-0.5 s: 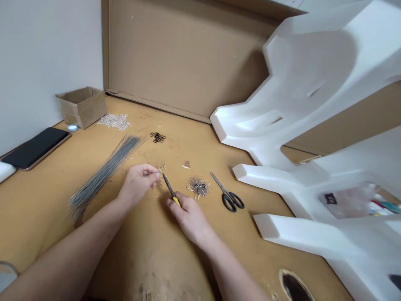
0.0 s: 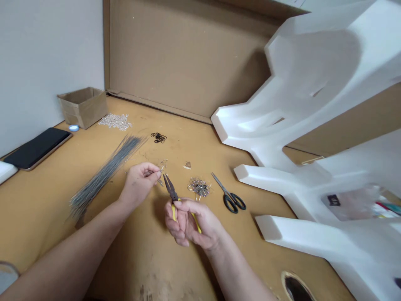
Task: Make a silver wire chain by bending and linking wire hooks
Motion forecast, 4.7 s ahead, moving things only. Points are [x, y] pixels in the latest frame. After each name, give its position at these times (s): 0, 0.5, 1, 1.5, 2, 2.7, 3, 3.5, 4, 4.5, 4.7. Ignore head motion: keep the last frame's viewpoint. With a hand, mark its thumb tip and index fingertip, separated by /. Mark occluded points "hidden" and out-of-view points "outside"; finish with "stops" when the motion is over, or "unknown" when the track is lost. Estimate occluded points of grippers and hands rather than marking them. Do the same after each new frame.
yellow-handled needle-nose pliers: [175, 197] [176, 197] [177, 197] [180, 199] [179, 202] [176, 210] [174, 215] [174, 214] [174, 209] [176, 201] [186, 189]
silver wire chain: [161, 170] [165, 171] [165, 171] [167, 177] [166, 183] [158, 196] [153, 204] [152, 199] [154, 194] [156, 181] [159, 181]
left hand: [161, 172]/[160, 174] [164, 174]/[164, 176] [165, 175]/[165, 177] [165, 177]/[163, 180] [165, 181]/[161, 183] [163, 188]/[158, 192] [156, 196]/[154, 196] [154, 196]/[153, 197] [157, 188]/[154, 193] [158, 176]/[153, 179] [160, 176]/[157, 180]
right hand: [174, 202]/[171, 213] [178, 201]/[176, 213] [175, 201]/[175, 212] [179, 204]/[179, 217] [178, 206]/[181, 222] [176, 217]/[178, 230] [173, 221]/[177, 236] [173, 224]/[176, 235] [189, 219]/[180, 219] [176, 205]/[175, 209] [175, 191]/[176, 200]

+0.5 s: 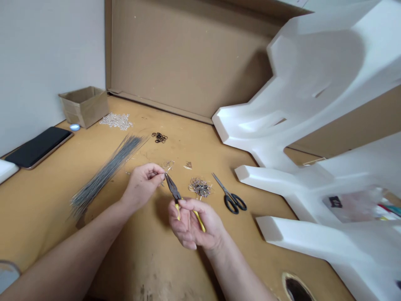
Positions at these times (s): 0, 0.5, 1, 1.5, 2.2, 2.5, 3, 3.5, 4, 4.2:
yellow-handled needle-nose pliers: [177, 197] [177, 197] [180, 200] [179, 202] [177, 210] [174, 215] [175, 215] [174, 209] [177, 201] [187, 189]
silver wire chain: [165, 171] [166, 171] [167, 177] [166, 183] [159, 196] [153, 204] [153, 199] [155, 194] [157, 181] [160, 181]
left hand: [164, 174]/[165, 176] [166, 175]/[165, 177] [166, 177]/[163, 180] [166, 181]/[162, 183] [164, 188]/[159, 192] [157, 196]/[155, 196] [155, 196]/[153, 197] [158, 188]/[154, 193] [158, 175]/[154, 179] [160, 176]/[157, 180]
right hand: [179, 201]/[176, 213] [176, 201]/[175, 213] [179, 204]/[179, 217] [179, 207]/[181, 222] [176, 217]/[179, 230] [174, 221]/[178, 236] [174, 224]/[176, 235] [190, 220]/[181, 219] [176, 206]/[176, 209] [176, 191]/[176, 200]

